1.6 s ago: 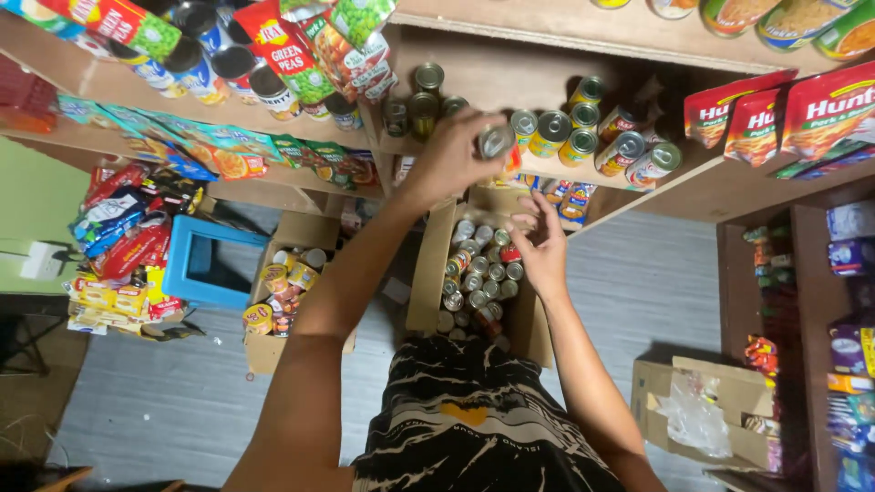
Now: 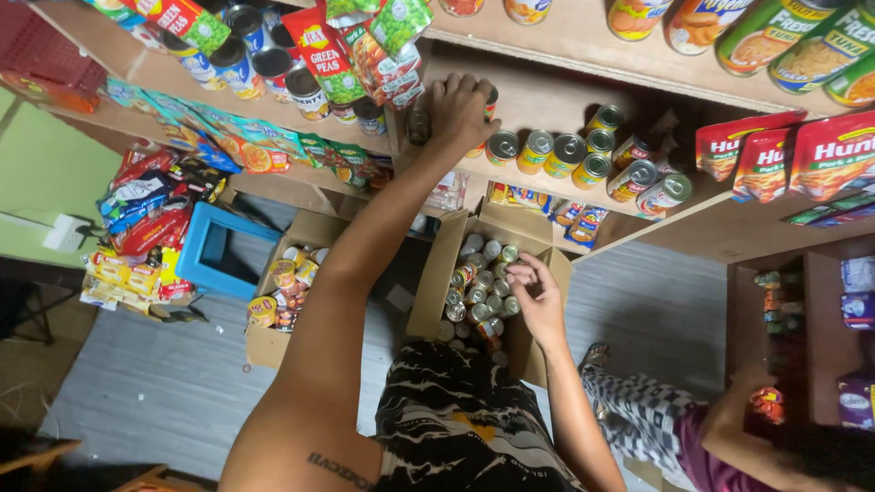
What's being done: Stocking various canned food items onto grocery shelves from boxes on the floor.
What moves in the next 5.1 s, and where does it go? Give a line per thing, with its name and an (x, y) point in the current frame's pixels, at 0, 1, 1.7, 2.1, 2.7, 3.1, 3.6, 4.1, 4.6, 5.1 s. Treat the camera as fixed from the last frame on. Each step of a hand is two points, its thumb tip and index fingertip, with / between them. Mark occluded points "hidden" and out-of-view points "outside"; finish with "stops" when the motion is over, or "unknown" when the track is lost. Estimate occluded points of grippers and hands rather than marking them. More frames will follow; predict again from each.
red and yellow Family's sardine can: hidden hidden hidden hidden hidden hidden (503, 327) (504, 325) (515, 296) (516, 279)
left hand: (496, 125)/(485, 90) (504, 112)/(493, 97) (511, 160)/(513, 136) (498, 169)/(502, 147) (492, 239)/(492, 205) (473, 319)/(473, 295) (460, 332)/(461, 311) (470, 323)/(471, 299) (504, 298)/(509, 283) (506, 274)/(512, 253)
right hand: (512, 278)/(519, 255) (503, 283)/(508, 263) (509, 284)/(515, 266) (514, 287)/(519, 268) (505, 310)/(509, 295) (498, 327)/(506, 316) (484, 330)/(498, 326) (502, 335)/(515, 325) (535, 300)/(527, 288) (537, 301)/(529, 272)

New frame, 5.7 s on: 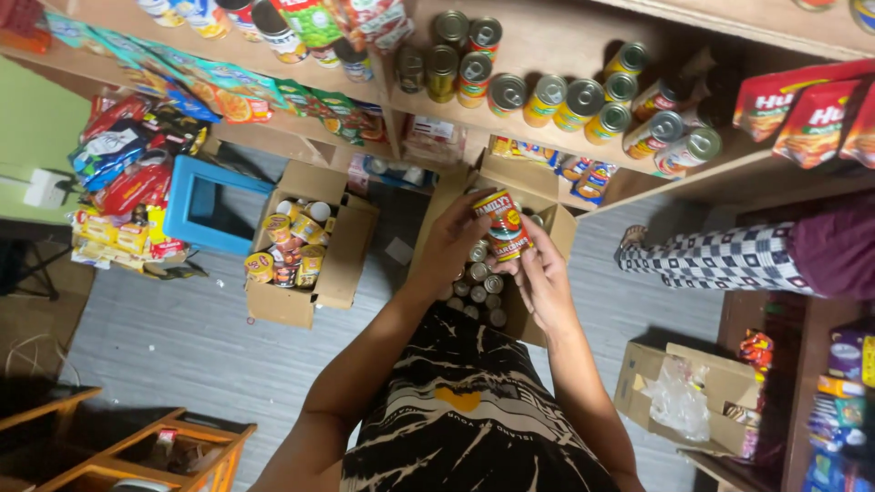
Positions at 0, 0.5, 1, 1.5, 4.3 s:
red and yellow Family's sardine can: (502, 225) (492, 223) (368, 197) (243, 150) hidden
left hand: (489, 221)/(496, 196) (481, 226)/(476, 187) (355, 211)/(338, 162) (222, 156)/(208, 107) unknown
right hand: (526, 248)/(517, 216) (516, 248)/(510, 220) (399, 219)/(401, 183) (277, 175)/(282, 147) (265, 148)/(267, 121)

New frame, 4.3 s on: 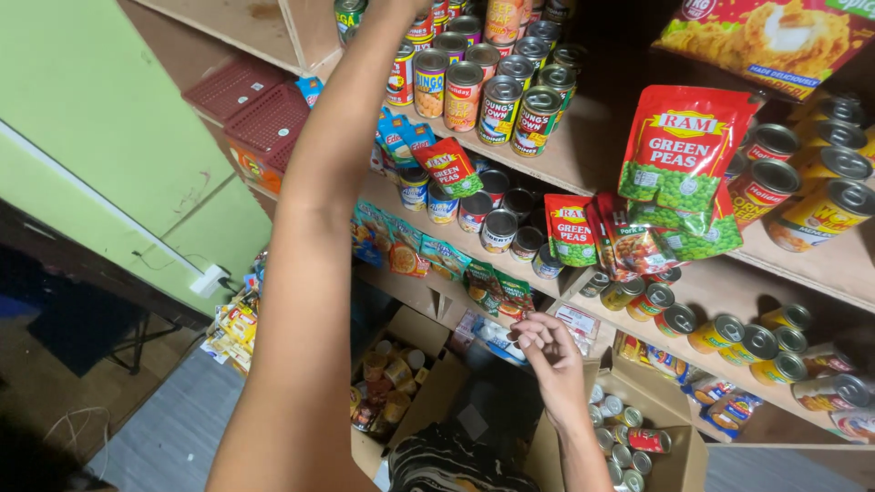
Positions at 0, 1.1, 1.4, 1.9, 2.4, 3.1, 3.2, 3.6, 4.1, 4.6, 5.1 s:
red and yellow Family's sardine can: hidden hidden hidden hidden hidden hidden hidden (602, 433) (602, 442) (599, 404) (595, 367)
right hand: (524, 339)/(529, 318) (535, 353)/(541, 332) (537, 363)/(543, 342) (536, 370)/(540, 349) (544, 383)/(548, 364) (601, 481)/(605, 469) (611, 485)/(610, 475) (590, 439)/(596, 424) (589, 428)/(591, 429) (602, 416)/(619, 402) (607, 376)/(622, 357)

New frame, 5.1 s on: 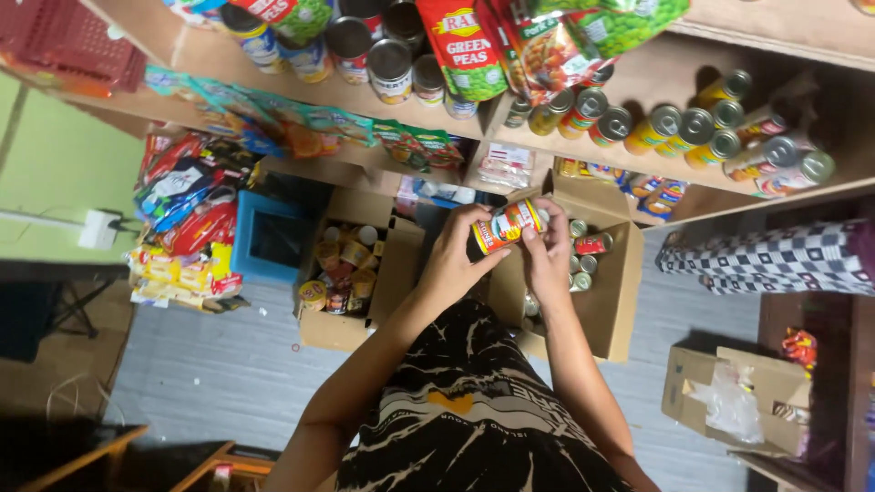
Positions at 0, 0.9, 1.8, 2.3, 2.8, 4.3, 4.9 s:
red and yellow Family's sardine can: (507, 225) (484, 228) hidden hidden hidden hidden hidden
left hand: (506, 251)/(485, 216) (490, 255)/(470, 191) unknown
right hand: (522, 230)/(534, 203) (503, 221)/(493, 203) (462, 240)/(457, 220) (455, 244)/(448, 224) (459, 235)/(455, 215) (548, 281)/(555, 269) (521, 268)/(532, 249)

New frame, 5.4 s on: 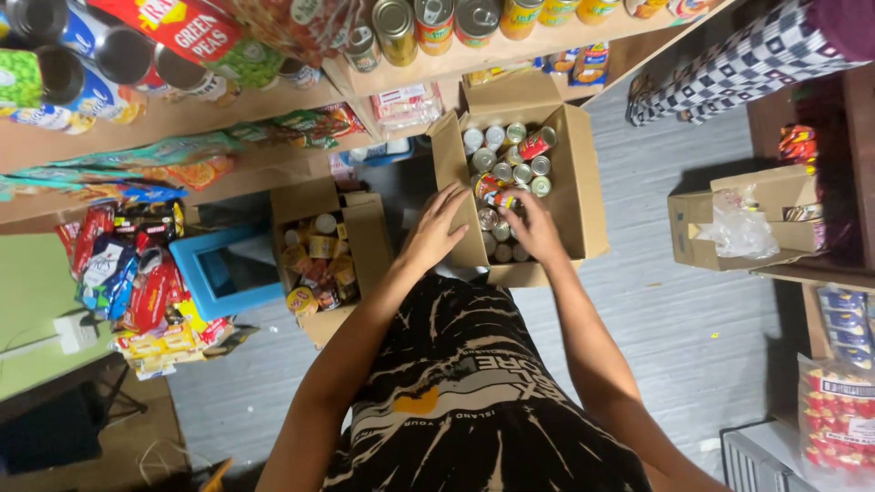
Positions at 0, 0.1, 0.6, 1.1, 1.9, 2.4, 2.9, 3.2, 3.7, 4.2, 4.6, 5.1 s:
red and yellow Family's sardine can: (495, 194) (501, 202) (434, 207) (263, 241) hidden hidden hidden hidden hidden hidden hidden hidden
left hand: (468, 228)/(468, 190) (479, 226)/(480, 180) (449, 232)/(418, 185) (278, 261)/(215, 205) unknown
right hand: (502, 210)/(506, 194) (508, 212)/(510, 194) (444, 224)/(449, 183) (304, 252)/(274, 200) (24, 94)/outside (22, 84)/outside (25, 76)/outside (21, 80)/outside (33, 83)/outside (41, 81)/outside (117, 131)/(34, 34) (374, 237)/(368, 199)

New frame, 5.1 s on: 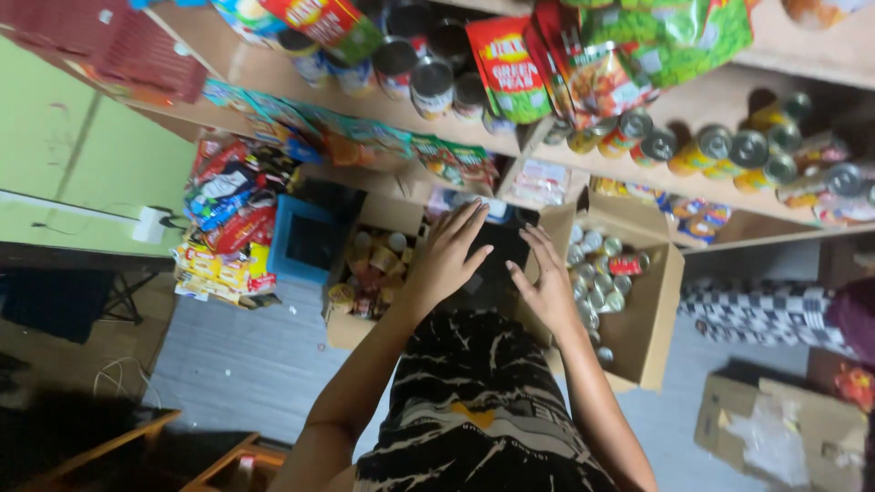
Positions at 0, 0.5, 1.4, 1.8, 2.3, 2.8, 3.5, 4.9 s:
red Sulit can: (628, 264) (628, 264) (631, 259) (539, 249) (411, 284) (399, 347) outside (40, 397)
left hand: (491, 248)/(484, 203) (509, 295)/(509, 261) (484, 282)/(483, 250) (511, 277)/(511, 227) (459, 275)/(442, 226) (467, 319)/(426, 264) (438, 406)/(395, 362) (227, 324)/(211, 280)
right hand: (509, 265)/(522, 231) (563, 298)/(567, 289) (620, 256)/(647, 251) (547, 256)/(573, 232) (463, 263)/(476, 210) (457, 288)/(454, 262) (441, 384)/(433, 352) (258, 330)/(267, 286)

